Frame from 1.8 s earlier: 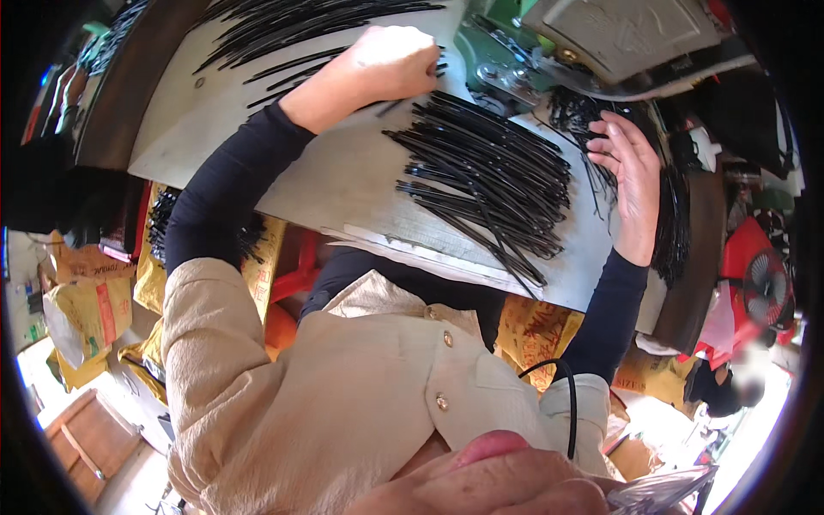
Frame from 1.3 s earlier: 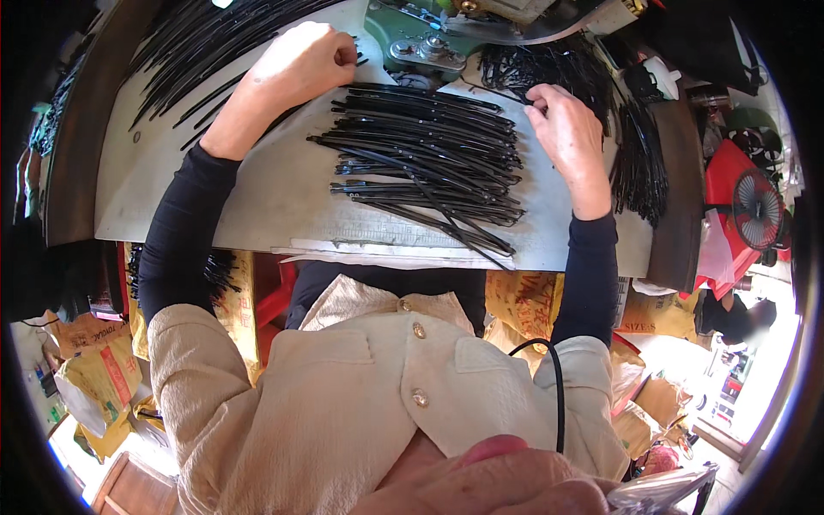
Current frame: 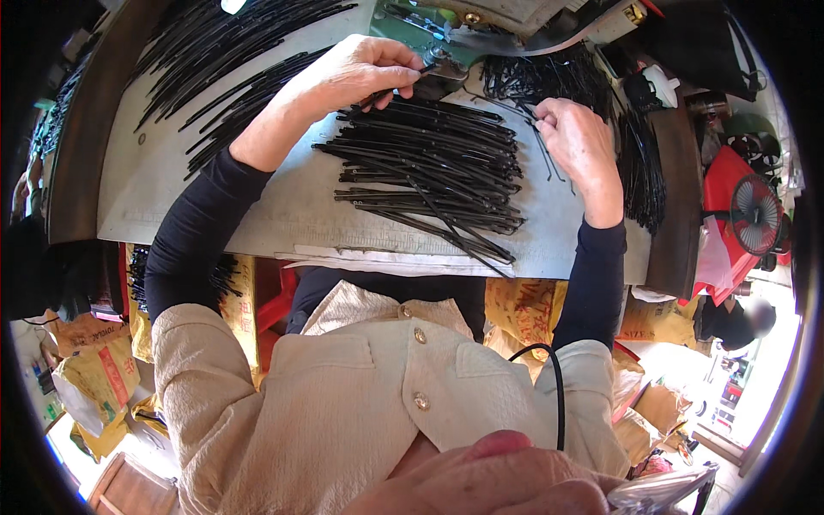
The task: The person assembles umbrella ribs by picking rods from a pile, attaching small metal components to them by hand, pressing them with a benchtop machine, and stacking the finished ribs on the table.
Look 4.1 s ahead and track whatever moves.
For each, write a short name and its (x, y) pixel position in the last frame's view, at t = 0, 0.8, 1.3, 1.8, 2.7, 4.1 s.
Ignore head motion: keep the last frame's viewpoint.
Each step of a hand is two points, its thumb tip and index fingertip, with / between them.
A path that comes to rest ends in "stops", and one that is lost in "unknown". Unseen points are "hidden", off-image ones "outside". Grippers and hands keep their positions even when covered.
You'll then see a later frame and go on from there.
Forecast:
short black rib rod: (397, 84) (408, 89) (404, 81) (406, 79) (414, 62) (519, 135)
thin black hooked wire: (534, 120) (463, 82) (449, 91) (451, 93) (464, 80) (487, 78)
left hand: (418, 73)/(420, 73) (428, 75)/(429, 83) (421, 64)/(425, 69) (425, 66)/(426, 71) (433, 51)/(430, 67) (302, 41)/(296, 35)
right hand: (547, 125)/(545, 115) (475, 87)/(472, 85) (461, 106)/(447, 95) (463, 107)/(449, 97) (470, 86)/(454, 79) (502, 66)/(479, 66)

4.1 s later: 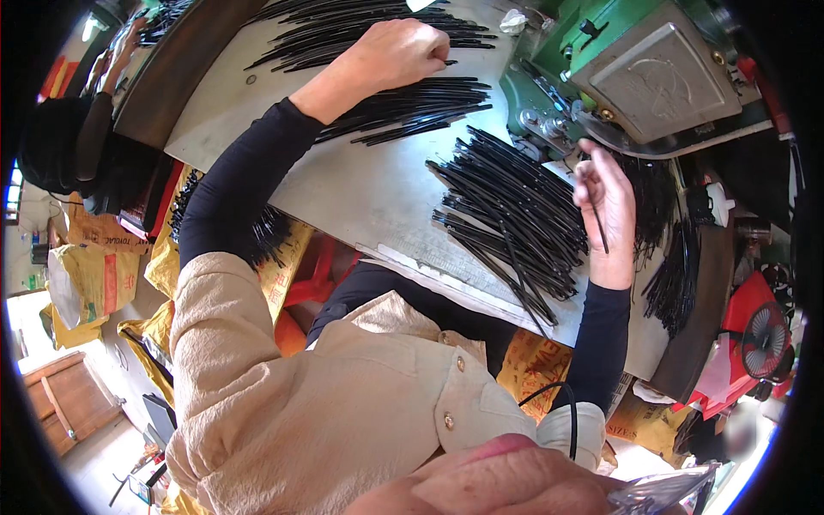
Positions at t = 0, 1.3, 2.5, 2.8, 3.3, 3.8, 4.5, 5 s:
short black rib rod: (596, 216) (561, 211) (531, 145) (537, 144) (529, 106) (529, 109) hidden hidden
thin black hooked wire: (586, 157) (556, 150) (565, 149) (575, 149) (581, 134) (582, 135) hidden hidden
long black rib rod: (373, 71) (480, 141) (502, 144) (513, 140) (508, 106) (506, 109) hidden hidden
left hand: (440, 59)/(435, 52) (553, 121)/(559, 115) (539, 156)/(517, 157) (545, 152)/(518, 156) (545, 105)/(530, 118) (544, 110)/(530, 119) (528, 164)/(522, 156) (526, 181)/(531, 171)
right hand: (602, 152)/(582, 144) (556, 152)/(540, 149) (568, 160)/(557, 151) (585, 154)/(571, 147) (610, 150)/(598, 140) (607, 150)/(595, 142) (615, 206)/(618, 190) (609, 201)/(611, 188)

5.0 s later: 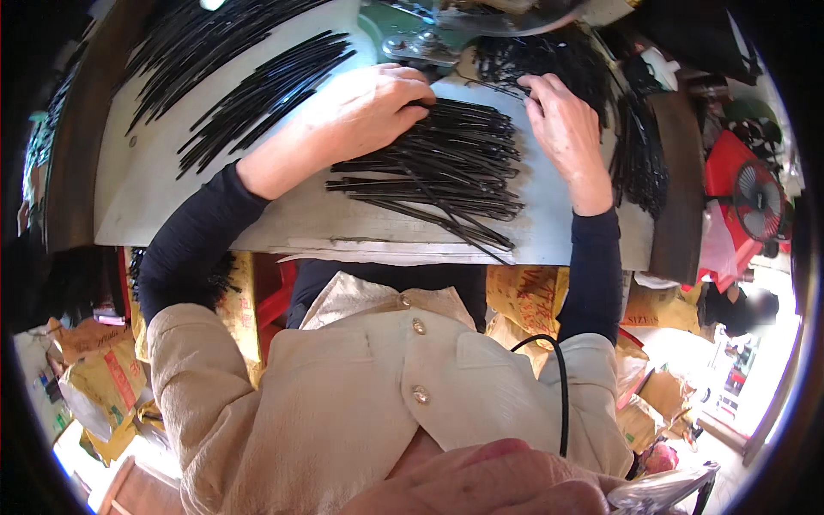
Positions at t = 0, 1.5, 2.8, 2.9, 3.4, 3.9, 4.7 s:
short black rib rod: (393, 108) (321, 76) (398, 55) (400, 54) (402, 55) (423, 69) (458, 90)
thin black hooked wire: (512, 90) (526, 116) (450, 60) (451, 59) (454, 59) (481, 51) (498, 49)
left hand: (421, 111)/(425, 99) (338, 56)/(348, 54) (398, 58)/(394, 78) (402, 55)/(396, 77) (401, 54)/(400, 73) (416, 65)/(415, 81) (276, 24)/(275, 21)
right hand: (532, 99)/(530, 86) (528, 107)/(520, 103) (461, 74)/(450, 65) (463, 73)/(450, 64) (462, 70)/(453, 61) (501, 58)/(491, 45) (517, 49)/(499, 47)

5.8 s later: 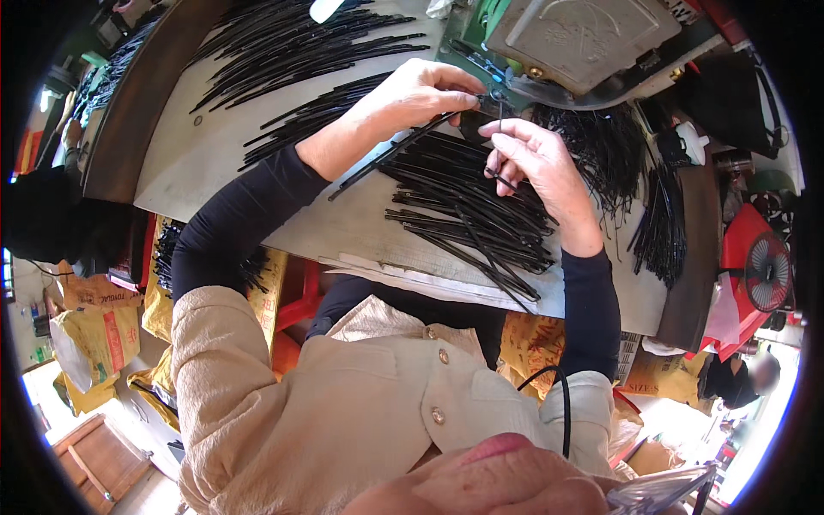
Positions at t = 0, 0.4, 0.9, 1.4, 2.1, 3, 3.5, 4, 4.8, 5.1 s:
short black rib rod: (518, 191) (519, 192) (524, 183) (522, 186) (525, 189) (467, 133) (484, 128) (469, 87) stops
thin black hooked wire: (500, 121) (501, 121) (506, 114) (504, 115) (503, 122) (496, 128) (522, 124) (528, 101) stops
long black rib rod: (406, 142) (418, 143) (422, 130) (422, 131) (420, 132) (444, 140) (458, 132) (443, 93) stops
left hand: (475, 102)/(482, 97) (485, 101)/(490, 94) (493, 92)/(499, 87) (493, 91)/(498, 89) (493, 95)/(485, 112) (498, 110)/(479, 122) (494, 133)/(475, 144) (479, 82)/(469, 98) stops
right hand: (499, 135)/(485, 137) (500, 136)/(482, 134) (505, 129)/(489, 126) (503, 131)/(489, 128) (507, 128)/(489, 127) (498, 142)/(487, 142) (533, 122)/(510, 112) (559, 109)/(541, 100) stops

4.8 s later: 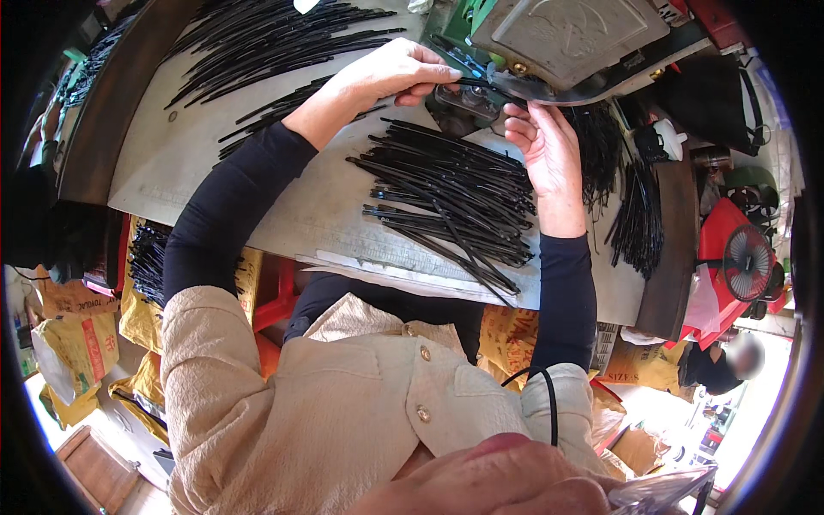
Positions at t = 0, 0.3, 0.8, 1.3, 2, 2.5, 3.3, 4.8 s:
thin black hooked wire: (510, 97) (507, 96) (481, 83) hidden hidden hidden hidden hidden
long black rib rod: (422, 88) (419, 88) (401, 94) (305, 110) hidden hidden hidden hidden
short black rib rod: hidden hidden hidden hidden hidden (367, 100) (434, 102) (447, 92)
thin black hooked wire: hidden hidden hidden hidden (559, 165) (578, 186) (484, 123) (492, 114)
left hand: (459, 76)/(448, 91) (457, 75)/(446, 91) (467, 77)/(452, 90) (359, 103)/(354, 93) (367, 98)/(367, 88) (389, 78)/(396, 72) (439, 108)/(428, 124) (451, 92)/(441, 112)
right hand: (538, 103)/(524, 96) (535, 103)/(520, 98) (558, 103)/(536, 94) (562, 144)/(556, 136) (563, 166)/(563, 162) (579, 163)/(579, 161) (493, 130)/(481, 125) (507, 124)/(490, 117)

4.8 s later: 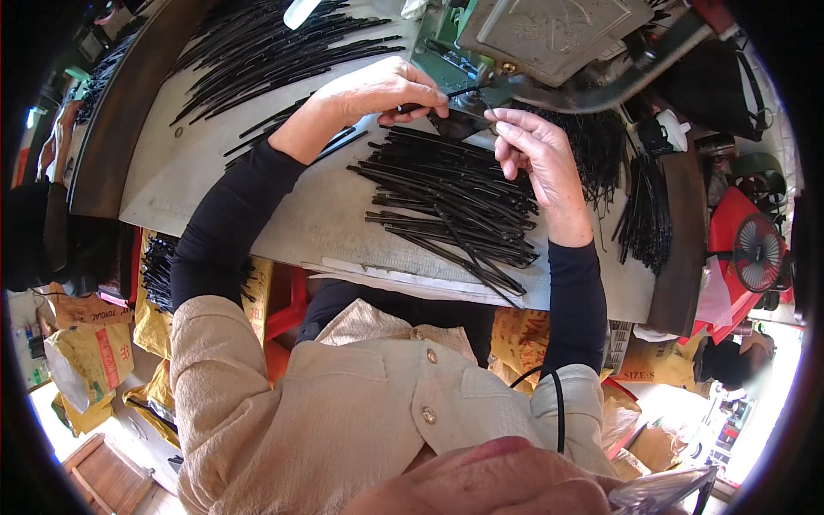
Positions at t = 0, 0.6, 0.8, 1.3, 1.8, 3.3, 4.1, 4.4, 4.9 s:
short black rib rod: (444, 97) (505, 143) (520, 148) (518, 152) (523, 180) (500, 182) (503, 184) (477, 154) (431, 109)
thin black hooked wire: (491, 116) (536, 107) (538, 108) (533, 106) (494, 128) (479, 118) (477, 120) hidden hidden
long black rib rod: hidden hidden (275, 79) (271, 83) (308, 90) (399, 134) (404, 129) (378, 127) (394, 122)
left hand: (448, 96)/(440, 117) (401, 85)/(393, 81) (317, 64)/(314, 61) (315, 67)/(310, 63) (370, 65)/(368, 48) (462, 101)/(469, 86) (472, 104)/(453, 121) (446, 88)/(435, 100) (428, 109)/(418, 118)
right hand: (505, 124)/(489, 118) (555, 106)/(540, 100) (560, 108)/(546, 102) (553, 107)/(538, 99) (507, 117)/(486, 119) (479, 123)/(461, 126) (485, 124)/(465, 126) (444, 146)/(433, 150) (449, 125)/(442, 125)

